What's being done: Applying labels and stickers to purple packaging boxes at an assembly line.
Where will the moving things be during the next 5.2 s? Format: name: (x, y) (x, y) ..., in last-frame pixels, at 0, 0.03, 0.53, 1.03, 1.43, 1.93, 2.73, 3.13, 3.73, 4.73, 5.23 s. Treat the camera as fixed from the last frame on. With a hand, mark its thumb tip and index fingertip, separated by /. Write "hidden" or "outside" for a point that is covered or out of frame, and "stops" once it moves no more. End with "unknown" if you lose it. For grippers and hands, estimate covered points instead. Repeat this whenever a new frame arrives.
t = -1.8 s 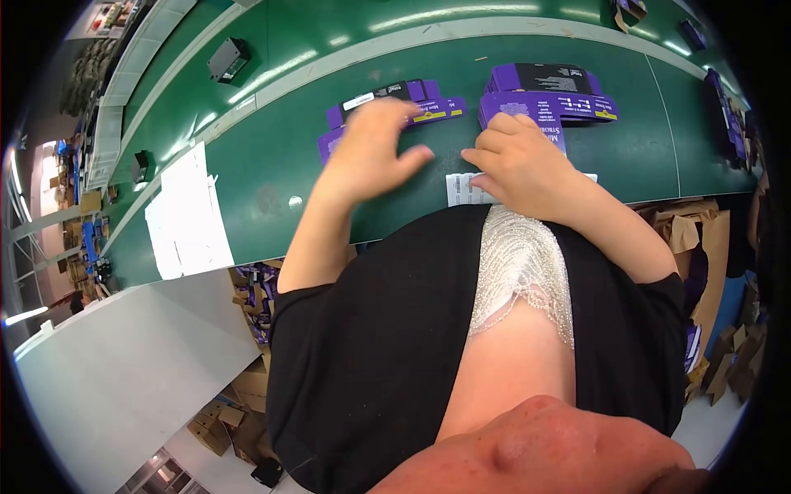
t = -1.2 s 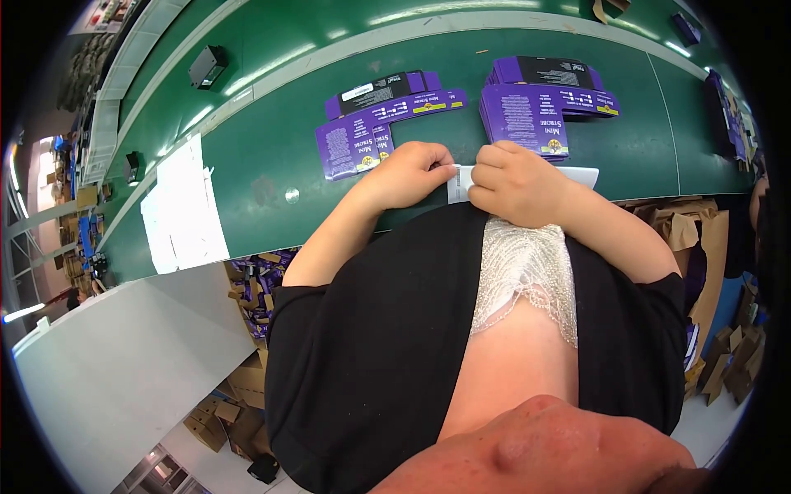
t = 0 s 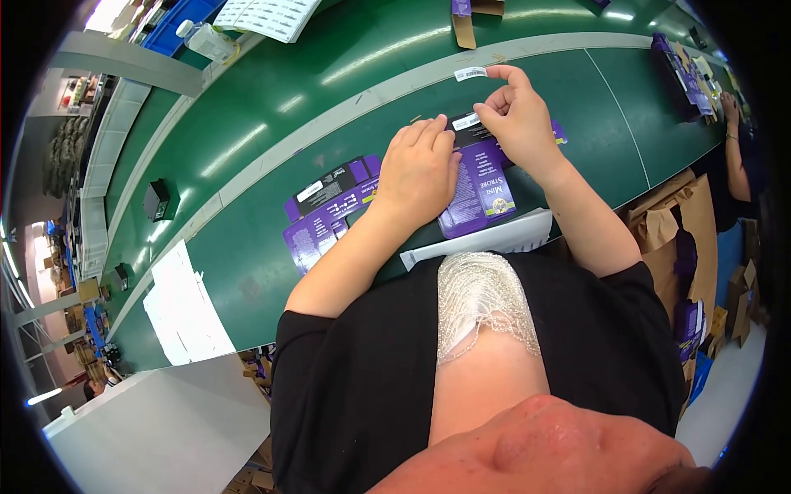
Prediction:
flat purple carton: (476, 164) (476, 164) (476, 164) (476, 164) (476, 164) (446, 187) (333, 209) stops
small white barcode sticker: (466, 122) (467, 122) (469, 121) (471, 119) (311, 194) stops
small white barcode sticker: (471, 73) (469, 73) (468, 76) (472, 85) (477, 76) (417, 92) (465, 162) (496, 109) (464, 124) (463, 124) (476, 123)
left hand: (456, 156)/(450, 137) (456, 156)/(451, 136) (460, 150)/(462, 122) (472, 147)/(472, 121) (481, 140)/(482, 115) (437, 147)/(425, 135) (450, 174)/(445, 162) (455, 140)/(446, 124) (447, 149)/(446, 140) (453, 151)/(456, 128) (474, 151)/(476, 123)
right hand: (482, 108)/(487, 75) (482, 108)/(487, 76) (490, 113)/(487, 78) (496, 114)/(488, 78) (523, 135)/(503, 80) (496, 186)/(453, 103) (485, 150)/(492, 151) (497, 112)/(503, 115) (468, 114)/(477, 122) (475, 115)/(485, 120) (497, 117)/(500, 112)

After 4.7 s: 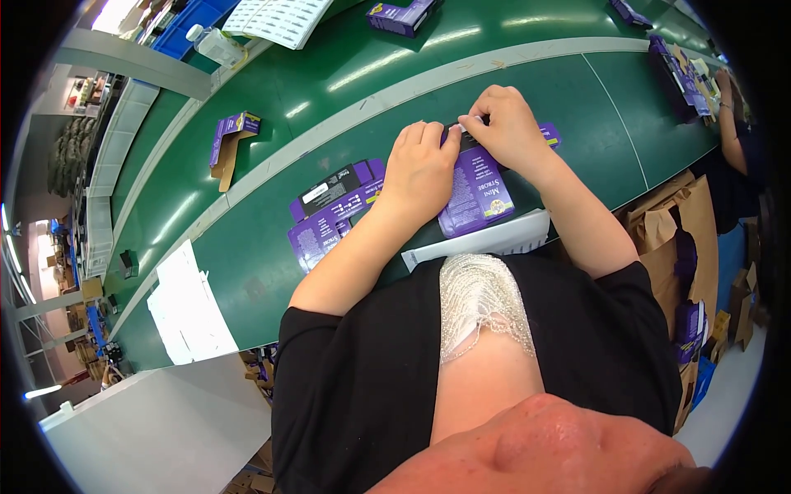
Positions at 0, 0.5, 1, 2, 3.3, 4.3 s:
flat purple carton: (475, 165) (475, 165) (478, 168) (320, 205) (333, 213) (333, 213)
small white barcode sticker: (459, 127) (470, 126) (476, 132) (293, 183) (315, 189) (315, 189)
small white barcode sticker: hidden hidden hidden hidden (424, 209) (461, 128)
left hand: (449, 152)/(452, 131) (469, 152)/(470, 126) (447, 142)/(450, 117) (288, 187)/(289, 186) (413, 234)/(411, 232) (447, 162)/(441, 142)
right hand: (469, 119)/(480, 124) (491, 120)/(493, 115) (521, 166)/(512, 139) (453, 196)/(435, 176) (436, 211)/(440, 209) (464, 119)/(475, 125)

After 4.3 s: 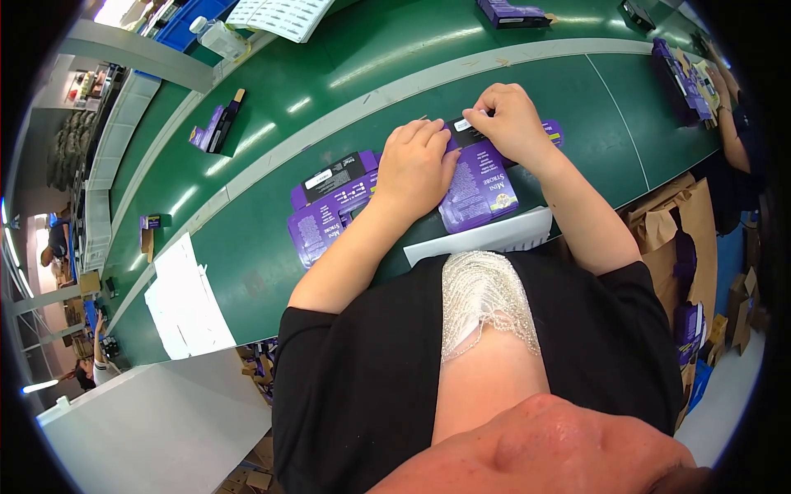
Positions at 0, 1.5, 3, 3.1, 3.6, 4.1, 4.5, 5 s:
flat purple carton: (478, 162) (462, 172) hidden (314, 257) stops
white label sheet: (481, 238) (481, 238) (317, 279) (336, 277) (355, 252) stops
small white barcode sticker: (467, 122) (465, 112) hidden hidden (308, 208) stops
left hand: (453, 155)/(448, 135) (444, 130)/(445, 113) (298, 421)/(299, 426) (321, 395)/(322, 400) (346, 332)/(343, 332) (348, 316)/(340, 317) (367, 310)/(352, 309) (370, 303)/(356, 302)
right hand: (470, 113)/(481, 120) (512, 168)/(504, 137) (369, 398)/(357, 400) (378, 378)/(369, 380) (388, 312)/(386, 307) (380, 301)/(385, 294) (395, 297)/(398, 289) (399, 290)/(401, 284)

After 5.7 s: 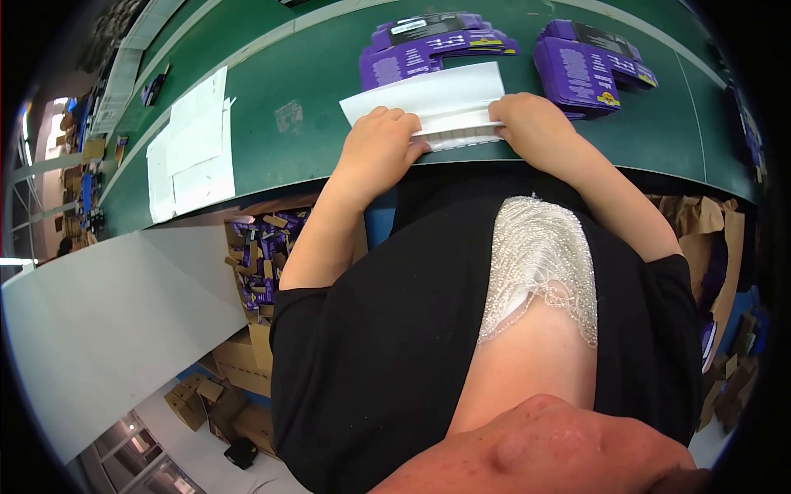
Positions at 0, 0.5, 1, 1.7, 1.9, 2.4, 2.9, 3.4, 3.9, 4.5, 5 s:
white label sheet: (429, 109) (432, 106) (441, 105) (440, 107) (440, 106) (450, 108) (494, 138) (525, 151) (532, 140) stops
small white barcode sticker: hidden hidden hidden hidden hidden hidden hidden hidden hidden (655, 130) (633, 61)
small white barcode sticker: hidden hidden hidden hidden hidden hidden hidden hidden hidden (672, 77) (648, 9)
left hand: (427, 141)/(415, 135) (417, 140)/(408, 136) (388, 151)/(380, 146) (368, 148)/(364, 144) (366, 148)/(361, 145) (368, 158)/(368, 145) (449, 172)/(446, 151) (505, 147)/(496, 145) (521, 110)/(509, 109) (544, 74)/(532, 70) (632, 54)/(628, 44)
right hand: (499, 127)/(502, 124) (435, 136)/(451, 128) (423, 141)/(436, 131) (414, 140)/(427, 129) (413, 141)/(427, 129) (435, 136)/(439, 126) (585, 164)/(570, 148) (623, 174)/(623, 159) (636, 135)/(634, 124) (669, 131)/(674, 99) (660, 46)/(673, 21)

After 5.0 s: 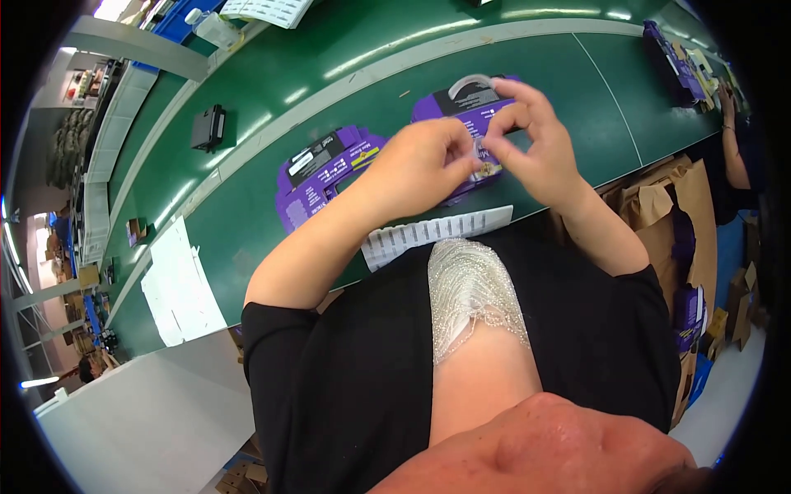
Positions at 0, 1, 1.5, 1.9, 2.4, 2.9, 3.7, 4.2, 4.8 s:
flat purple carton: (467, 125) (467, 125) (467, 125) (467, 125) (433, 133) (307, 144) stops
small white barcode sticker: (478, 147) (453, 94) (453, 94) (303, 157) stops
small white barcode sticker: (470, 82) (448, 58) (448, 66) (441, 56) (428, 40) (453, 103) (457, 97) (455, 100) (302, 165)
left hand: (462, 160)/(461, 142) (443, 118)/(438, 91) (446, 115)/(447, 86) (449, 109)/(449, 84) (441, 135)/(417, 68) (396, 127)/(382, 96) (435, 119)/(432, 99) (435, 120)/(432, 98) (451, 113)/(453, 86)
right hand: (496, 124)/(507, 73) (461, 74)/(460, 48) (471, 80)/(458, 48) (491, 96)/(469, 43) (463, 134)/(418, 43) (460, 84)/(466, 86) (457, 79)/(467, 86) (456, 83)/(465, 87) (499, 99)/(492, 79)

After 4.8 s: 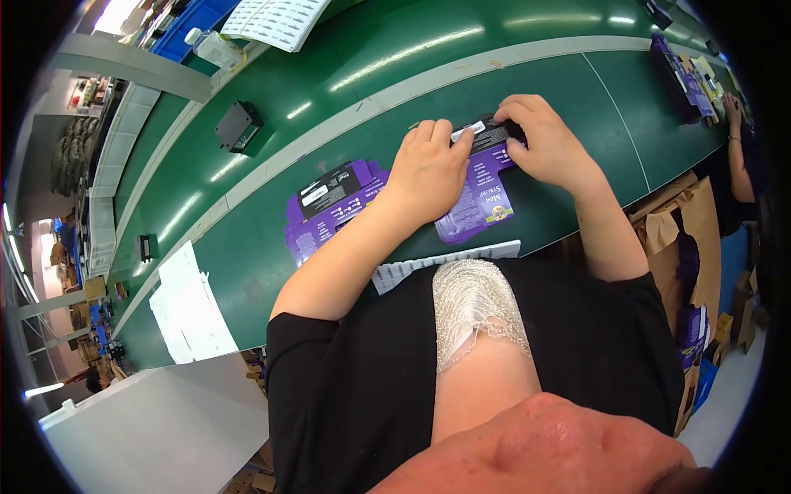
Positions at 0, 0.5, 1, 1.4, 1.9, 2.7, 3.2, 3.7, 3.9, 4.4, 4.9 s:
flat purple carton: (477, 169) (476, 170) (341, 184) (330, 217) stops
flat purple carton: hidden hidden (470, 178) (470, 178) (470, 178) (470, 178) (470, 178) (470, 178) (470, 178) (472, 176) (412, 183)
white label sheet: (445, 258) (445, 258) (445, 258) (432, 268) (435, 266) (444, 258) stops
small white barcode sticker: hidden hidden hidden hidden hidden (459, 86) (462, 89) (459, 93) (470, 84) (465, 88) (410, 86)
left hand: (462, 161)/(465, 131) (484, 183)/(465, 121) (326, 211)/(310, 158) (400, 297)/(400, 279) (397, 279)/(394, 276) (451, 186)/(434, 161) (451, 182)/(442, 150) (455, 179)/(452, 142) (459, 177)/(456, 142) (441, 160)/(436, 131) (405, 200)/(384, 135)
right hand: (512, 144)/(505, 123) (517, 172)/(509, 142) (461, 217)/(442, 189) (431, 276)/(431, 269) (449, 291)/(438, 287) (471, 126)/(477, 90) (474, 126)/(480, 94) (481, 130)/(476, 95) (493, 124)/(487, 90) (522, 168)/(486, 101) (464, 191)/(434, 112)

